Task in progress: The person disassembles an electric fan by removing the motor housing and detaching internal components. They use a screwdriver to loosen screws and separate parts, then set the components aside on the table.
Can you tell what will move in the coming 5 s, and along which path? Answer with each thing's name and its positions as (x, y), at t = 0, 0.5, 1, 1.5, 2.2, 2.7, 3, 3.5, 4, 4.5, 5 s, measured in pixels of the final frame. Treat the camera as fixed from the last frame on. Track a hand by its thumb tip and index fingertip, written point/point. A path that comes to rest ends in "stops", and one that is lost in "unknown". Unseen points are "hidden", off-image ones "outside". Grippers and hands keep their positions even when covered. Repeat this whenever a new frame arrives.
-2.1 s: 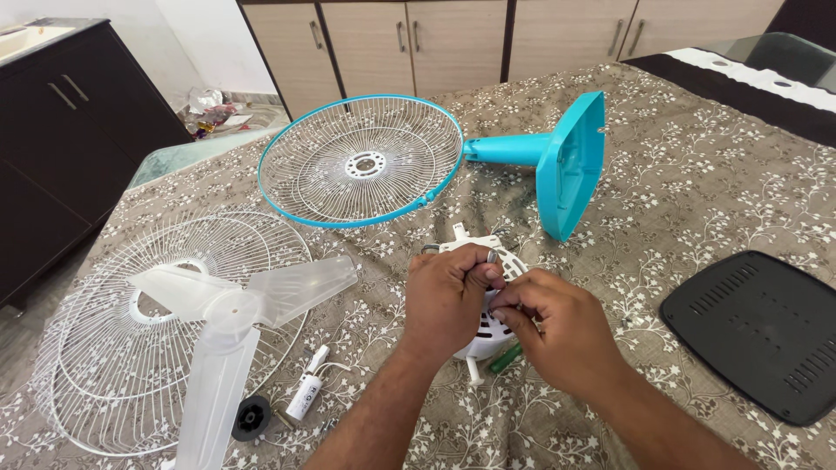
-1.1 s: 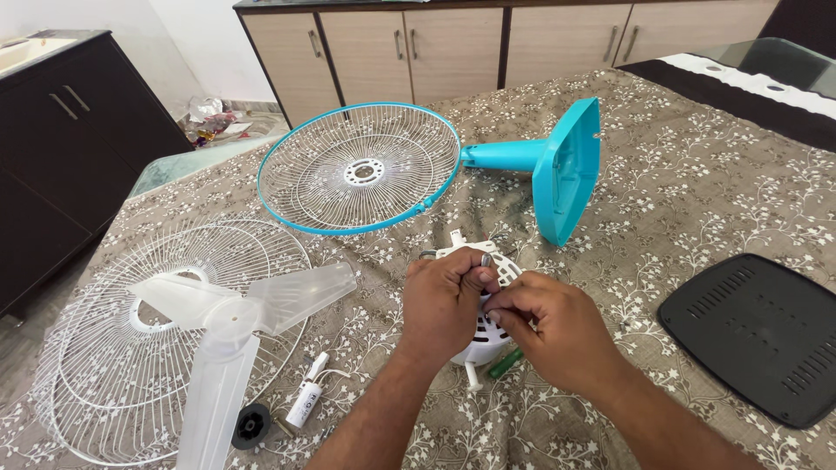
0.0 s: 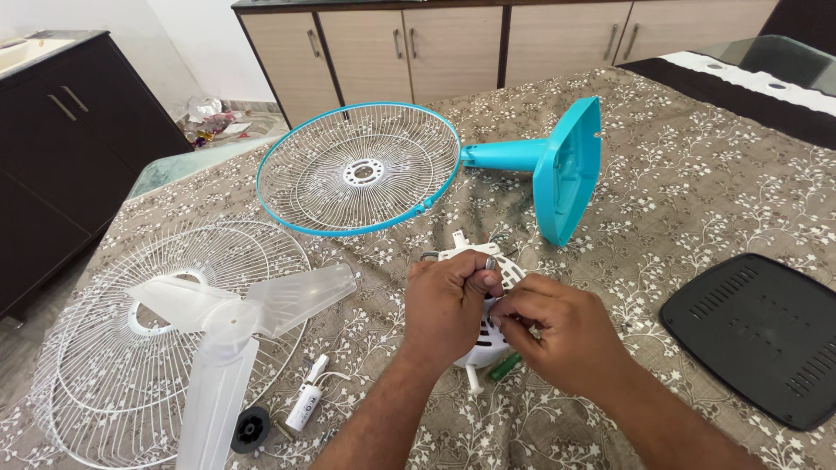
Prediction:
green-handled screwdriver: (511, 363) (511, 363) (511, 363) (515, 372) (552, 275) (519, 288) (519, 288) (496, 289) (506, 288) (504, 293) (496, 299)
right hand: (502, 323)/(500, 314) (505, 329)/(500, 321) (546, 309)/(542, 298) (526, 375)/(513, 358) (561, 264)/(572, 229) (523, 276)/(550, 225) (519, 278)/(542, 225) (504, 280)/(510, 231) (493, 274)/(509, 235) (504, 283)/(509, 248) (495, 285)/(494, 257)

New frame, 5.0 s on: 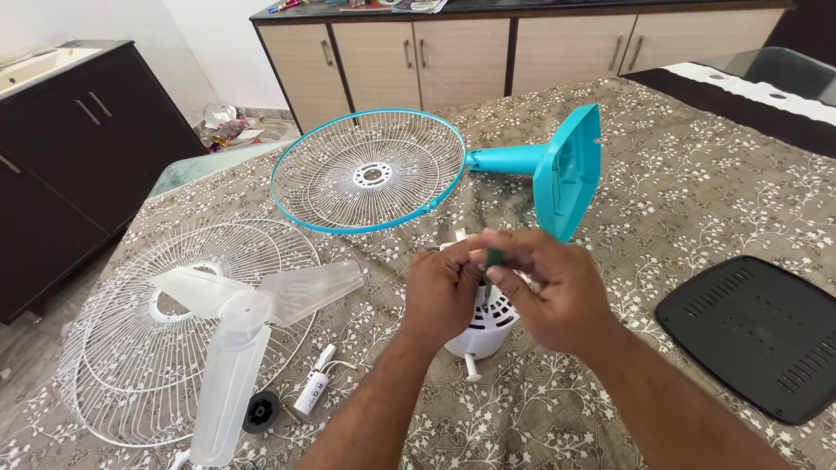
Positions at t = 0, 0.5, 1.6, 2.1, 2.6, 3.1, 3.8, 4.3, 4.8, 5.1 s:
green-handled screwdriver: (491, 270) (486, 279) (505, 273) (509, 271) (498, 273) (499, 268) (489, 277) (513, 267) (494, 274) (503, 270)
right hand: (494, 274)/(494, 247) (487, 280)/(483, 260) (494, 268)/(512, 252) (498, 266)/(517, 245) (487, 279)/(509, 250) (482, 272)/(504, 249) (487, 291)/(495, 263) (490, 270)/(532, 231) (479, 287)/(503, 249) (485, 274)/(519, 240)

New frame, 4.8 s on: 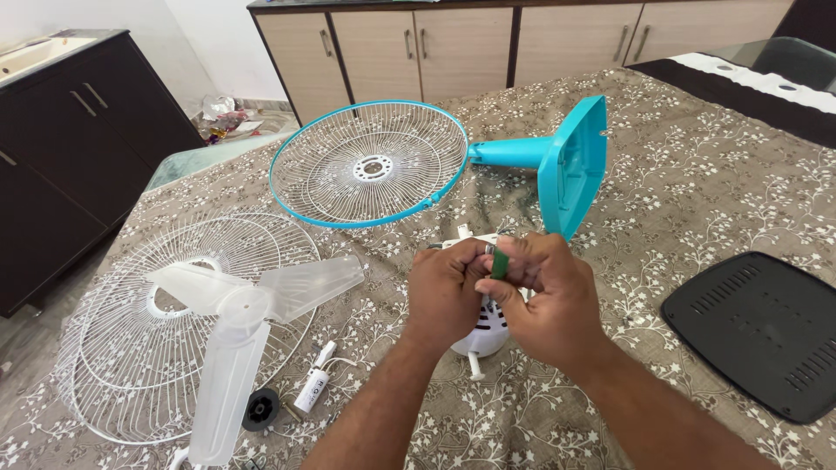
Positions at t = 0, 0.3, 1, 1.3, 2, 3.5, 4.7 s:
green-handled screwdriver: (498, 272) hidden (508, 288) hidden (553, 317) (513, 316) (513, 316)
left hand: (490, 256)/(494, 262) (488, 256)/(492, 267) (492, 256)/(493, 266) (490, 250)/(489, 269) (483, 253)/(488, 268) (398, 309)/(399, 290) (427, 401)/(442, 384)
right hand: (483, 285)/(508, 246) (489, 272)/(524, 238) (486, 269)/(515, 254) (509, 259)/(542, 231) (530, 316)/(541, 289) (634, 330)/(630, 313) (538, 354)/(535, 345)

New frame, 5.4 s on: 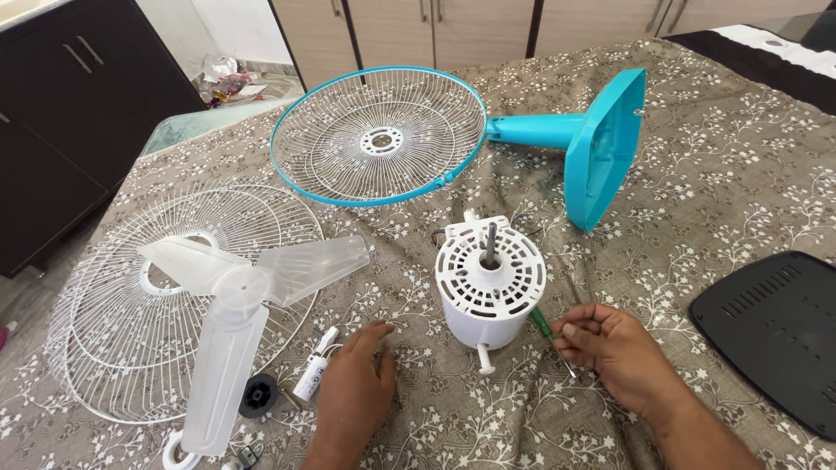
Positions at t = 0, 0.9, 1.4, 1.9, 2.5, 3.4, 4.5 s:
white fan motor housing: (489, 286) (486, 286) (485, 286) (482, 284) (485, 288) (491, 292) (501, 302)
small metal screw: (554, 337) (549, 310) (546, 295) (536, 314) (537, 305) (509, 315) (520, 320)
left hand: (387, 353)/(388, 328) (481, 346)/(437, 290) (434, 332)/(419, 316) (454, 318)/(418, 264) (448, 323)/(423, 295) (495, 271)/(501, 259) (511, 280)/(518, 298)
right hand: (569, 325)/(563, 317) (526, 334)/(514, 296) (544, 302)/(536, 288) (542, 311)/(535, 325) (539, 301)/(534, 309) (518, 319)/(513, 308) (531, 327)/(528, 312)

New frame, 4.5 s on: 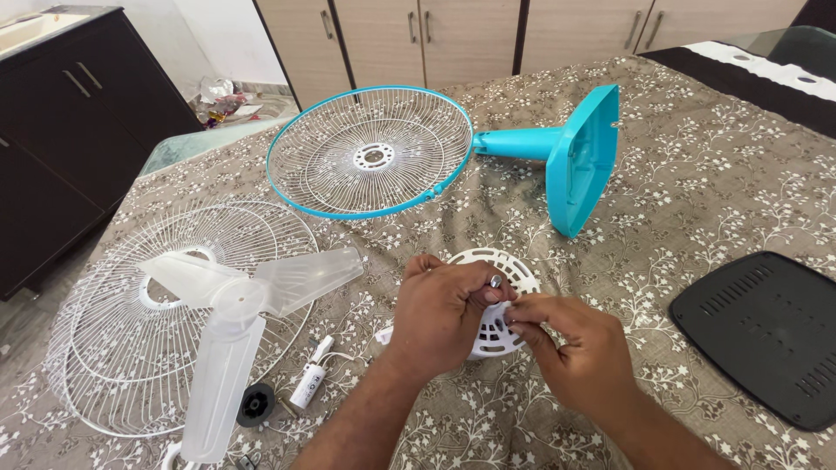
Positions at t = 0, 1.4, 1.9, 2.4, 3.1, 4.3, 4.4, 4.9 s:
small metal screw: (507, 321) (510, 325) (504, 324) (502, 318) (504, 326) hidden hidden (486, 303)
left hand: (495, 281)/(502, 299) (517, 286)/(511, 302) (506, 282)/(506, 297) (504, 283)/(502, 301) (506, 284)/(505, 298) (488, 269)/(494, 279) (484, 264)/(490, 277) (475, 259)/(487, 270)
right hand: (517, 328)/(514, 314) (520, 328)/(521, 323) (521, 332)/(514, 320) (513, 325)/(510, 313) (516, 339)/(515, 327) (472, 351)/(500, 307) (476, 347)/(493, 306) (531, 301)/(540, 276)

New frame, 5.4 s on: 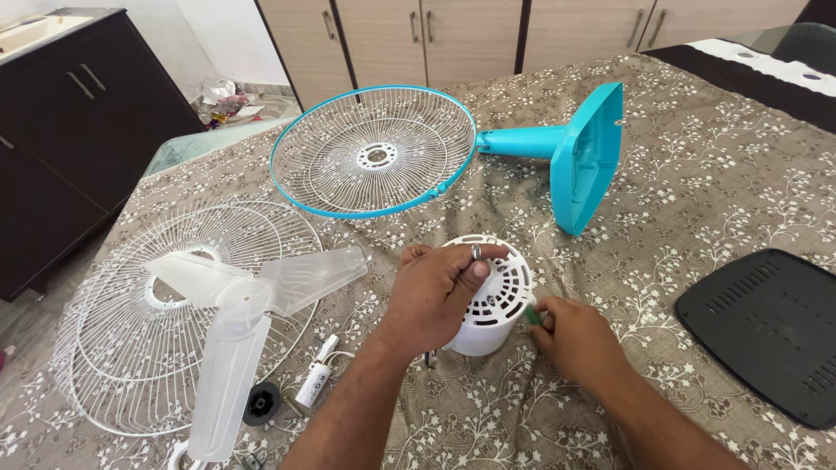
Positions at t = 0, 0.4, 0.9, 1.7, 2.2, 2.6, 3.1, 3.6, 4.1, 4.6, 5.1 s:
green-handled screwdriver: (538, 326) (558, 302) (572, 262) (530, 266) (537, 261) (531, 259) (529, 259) (522, 250) (520, 246) (525, 252) (514, 256)
left hand: (486, 263)/(502, 256) (488, 298)/(498, 253) (486, 295)/(501, 256) (485, 294)/(501, 259) (480, 301)/(500, 260) (482, 300)/(501, 262) (483, 268)/(502, 264) (484, 257)/(488, 274) (491, 255)/(490, 272) (489, 248)/(487, 262) (488, 249)/(484, 262)
right hand: (530, 335)/(538, 318) (554, 297)/(549, 287) (587, 260)/(589, 242) (532, 272)/(542, 245) (539, 263)/(549, 242) (530, 264)/(542, 238) (525, 264)/(542, 236) (515, 262)/(545, 198) (508, 260)/(529, 199) (508, 261)/(545, 202) (503, 258)/(537, 209)

